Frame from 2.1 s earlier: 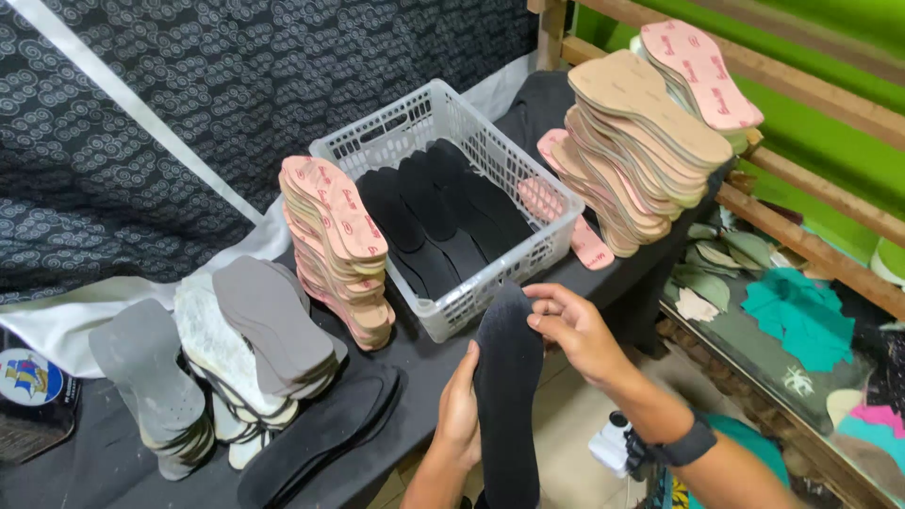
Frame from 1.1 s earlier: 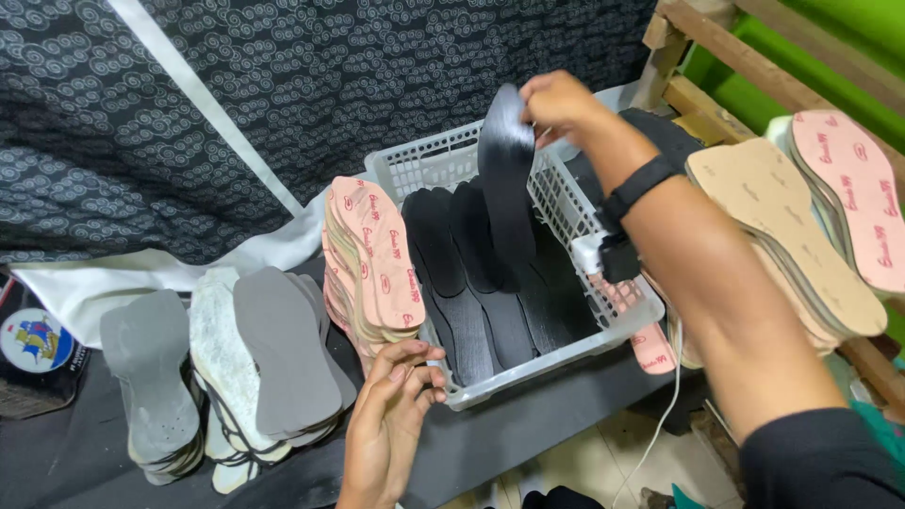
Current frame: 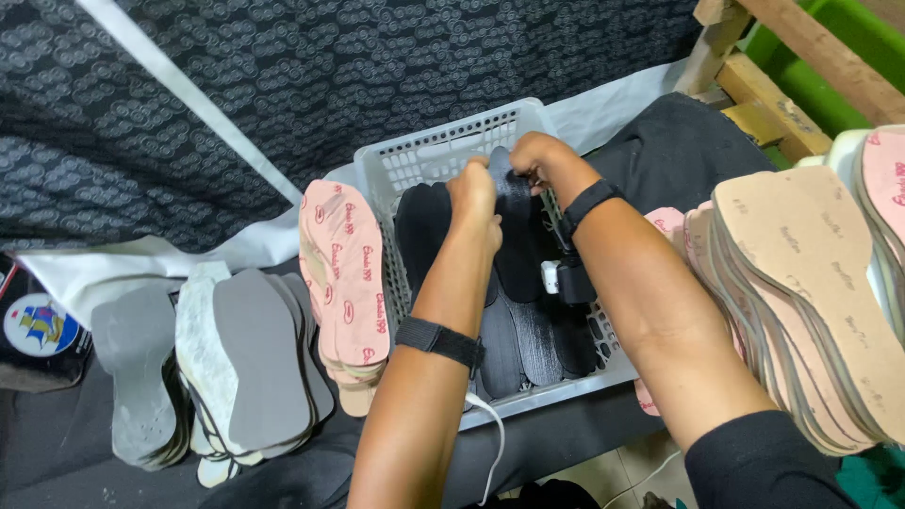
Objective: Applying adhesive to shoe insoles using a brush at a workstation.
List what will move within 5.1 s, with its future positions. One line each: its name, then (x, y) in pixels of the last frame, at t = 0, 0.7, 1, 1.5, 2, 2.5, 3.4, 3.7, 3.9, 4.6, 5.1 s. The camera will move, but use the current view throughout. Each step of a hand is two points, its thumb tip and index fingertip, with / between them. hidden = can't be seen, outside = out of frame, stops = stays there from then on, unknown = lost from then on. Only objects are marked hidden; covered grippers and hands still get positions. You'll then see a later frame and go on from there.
black insole: (290, 478) (290, 478) (290, 478) (290, 478) (290, 478) (290, 478) (269, 477) (274, 475) (276, 476) outside outside
left hand: (486, 159)/(478, 162) (454, 145)/(440, 160) (456, 145)/(444, 161) (468, 140)/(476, 144) (362, 191)/(399, 148) outside outside outside outside outside outside
right hand: (517, 171)/(516, 176) (527, 166)/(526, 160) (523, 160)/(522, 145) (508, 135)/(500, 123) (516, 151)/(495, 132) outside (291, 496)/(303, 456) (289, 499)/(298, 462) (300, 497)/(312, 456) outside outside

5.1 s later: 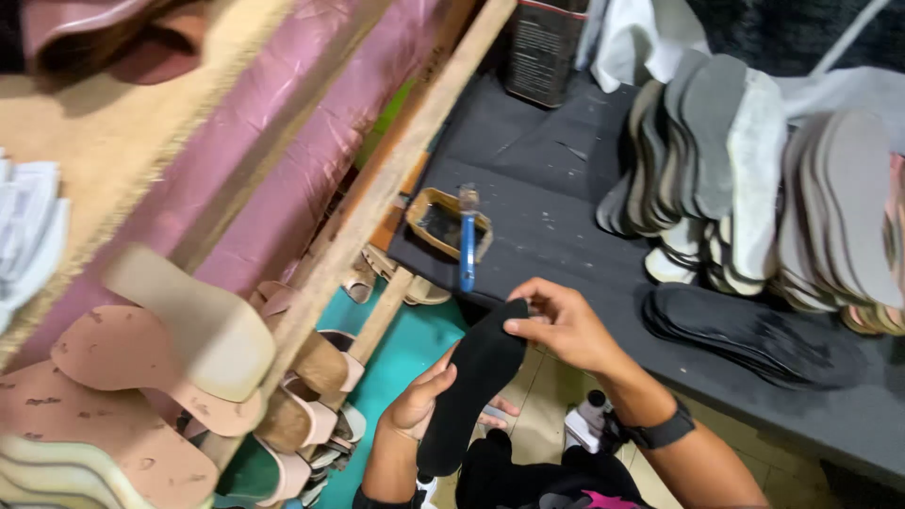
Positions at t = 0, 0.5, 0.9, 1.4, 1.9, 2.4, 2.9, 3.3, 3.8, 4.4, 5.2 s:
black insole: (474, 385) (368, 337) (382, 322) (388, 313) (385, 305) (394, 310) (420, 310) (461, 310) (501, 304) (506, 313) (510, 310)
blue-handled glue brush: (468, 239) (451, 228) (466, 225) (465, 232) (477, 234) (472, 238) (480, 247) (488, 271) (590, 263) (575, 283) (532, 335)
left hand: (451, 367)/(488, 336) (339, 306)/(386, 294) (362, 295)/(402, 284) (368, 288)/(406, 277) (367, 280)/(403, 268) (376, 284)/(414, 279) (390, 281)/(441, 280) (436, 266)/(485, 270) (467, 266)/(526, 277) (442, 271)/(525, 276) (440, 268)/(521, 277)
right hand: (513, 321)/(511, 306) (461, 268)/(419, 243) (451, 241)/(447, 230) (451, 239)/(452, 226) (461, 238)/(463, 229) (464, 240)/(464, 232) (471, 252)/(474, 239) (478, 289)/(476, 273) (579, 275)/(590, 263) (565, 298)/(572, 290) (535, 364)/(530, 349)

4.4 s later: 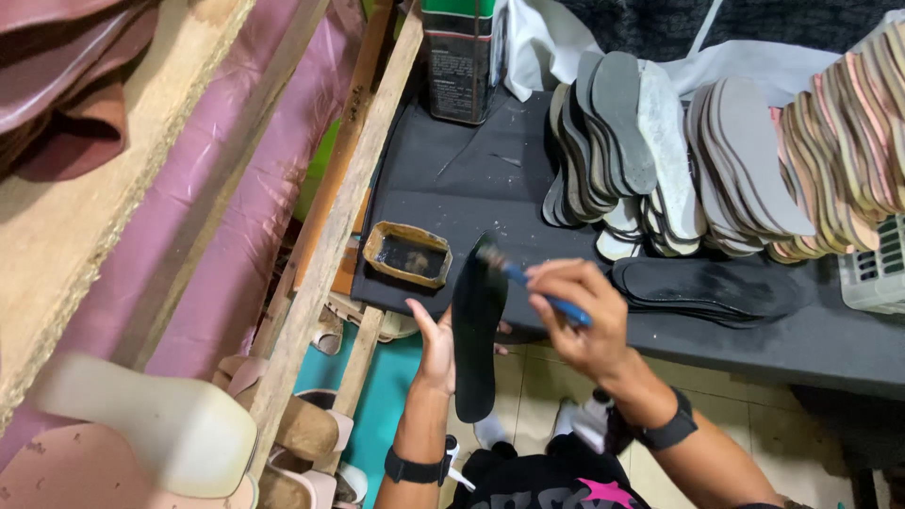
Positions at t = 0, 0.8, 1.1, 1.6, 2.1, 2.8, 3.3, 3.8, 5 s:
black insole: (477, 328) (480, 324) (473, 323) (480, 306) (477, 301) (472, 296) (472, 301) (474, 300) (583, 336)
blue-handled glue brush: (533, 286) (506, 345) (517, 425) (505, 396) (505, 380) (500, 414) (544, 378) (552, 419) (658, 445)
left hand: (407, 301)/(488, 289) (405, 298)/(484, 290) (399, 290)/(487, 275) (451, 271)/(494, 262) (449, 260)/(501, 260) (444, 257)/(493, 251) (442, 263)/(493, 258) (440, 264)/(492, 258) (560, 295)/(610, 301)
right hand: (526, 302)/(530, 293) (512, 370)/(505, 357) (526, 450)/(521, 438) (514, 430)/(502, 411) (506, 401)/(500, 385) (506, 449)/(498, 431) (540, 402)/(543, 389) (552, 441)/(554, 432) (654, 464)/(663, 453)

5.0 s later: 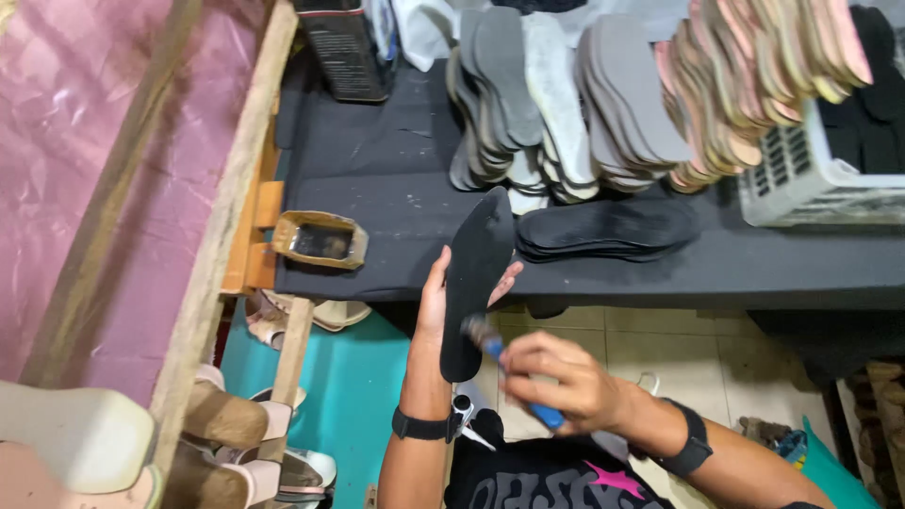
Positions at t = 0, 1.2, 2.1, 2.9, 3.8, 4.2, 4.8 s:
black insole: (474, 283) (597, 335) (617, 330) (616, 324) (617, 338) (606, 341) (601, 366)
blue-handled glue brush: (511, 370) (706, 330) (712, 397) (747, 315) (794, 281) (746, 325) (728, 335)
left hand: (443, 246)/(498, 245) (579, 297)/(617, 290) (596, 288)/(634, 292) (595, 285)/(632, 293) (600, 298)/(635, 320) (592, 300)/(624, 323) (592, 323)/(616, 328)
right hand: (509, 389)/(511, 378) (701, 355)/(708, 342) (709, 401)/(712, 392) (749, 320)/(751, 309) (785, 290)/(798, 281) (745, 334)/(746, 326) (707, 354)/(720, 343)

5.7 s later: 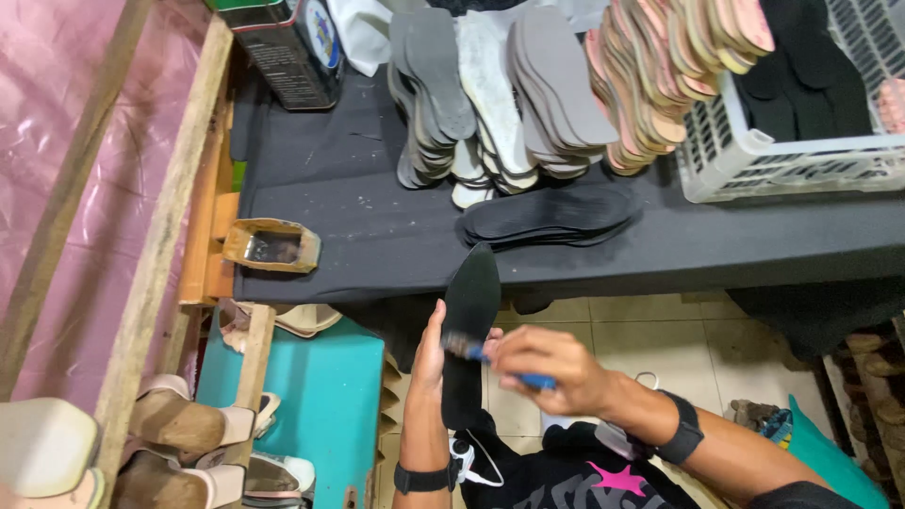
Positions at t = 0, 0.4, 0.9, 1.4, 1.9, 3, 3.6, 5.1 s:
black insole: (468, 335) (419, 328) (347, 321) (318, 311) (335, 293) (276, 306) (261, 311) (255, 339)
blue-handled glue brush: (498, 362) (462, 256) (369, 276) (318, 392) (329, 321) (284, 329) (270, 372) (278, 234)
left hand: (438, 303)/(482, 311) (388, 297)/(430, 295) (313, 295)/(359, 283) (279, 295)/(317, 279) (298, 273)/(339, 258) (235, 295)/(274, 273) (218, 304)/(261, 279) (216, 333)/(249, 307)
right hand: (502, 369)/(502, 358) (451, 265)/(448, 254) (347, 291)/(341, 280) (303, 413)/(298, 400) (322, 343)/(300, 324) (262, 345)/(252, 335) (246, 387)/(237, 378) (251, 251)/(236, 241)

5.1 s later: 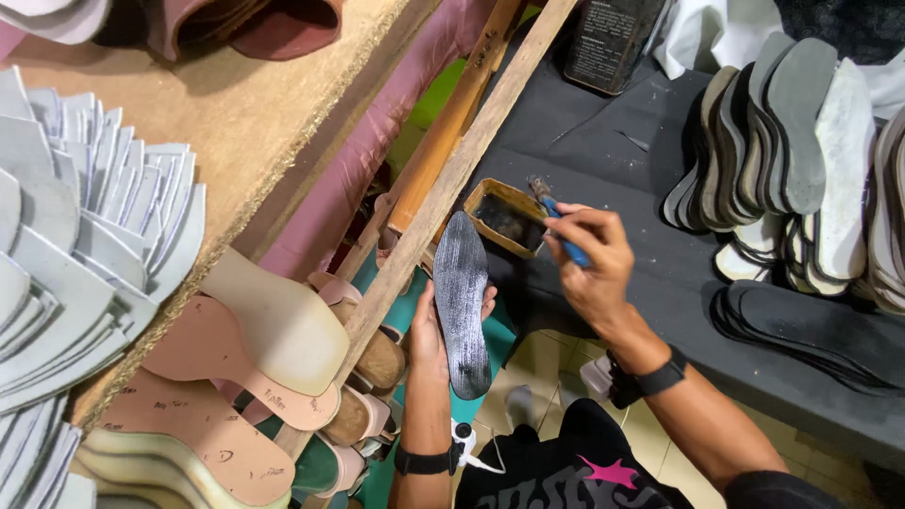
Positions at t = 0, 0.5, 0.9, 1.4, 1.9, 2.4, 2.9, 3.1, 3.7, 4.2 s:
black insole: (461, 304) (466, 295) (545, 302) (821, 390) outside outside outside outside outside outside
blue-handled glue brush: (559, 222) (532, 226) (529, 217) stops
left hand: (430, 281)/(465, 269) (434, 273)/(471, 259) (523, 267)/(566, 263) (849, 344)/(894, 376) outside outside outside outside outside outside
right hand: (546, 236)/(549, 223) (532, 282)/(520, 244) (636, 302)/(644, 266) outside outside outside outside outside outside outside

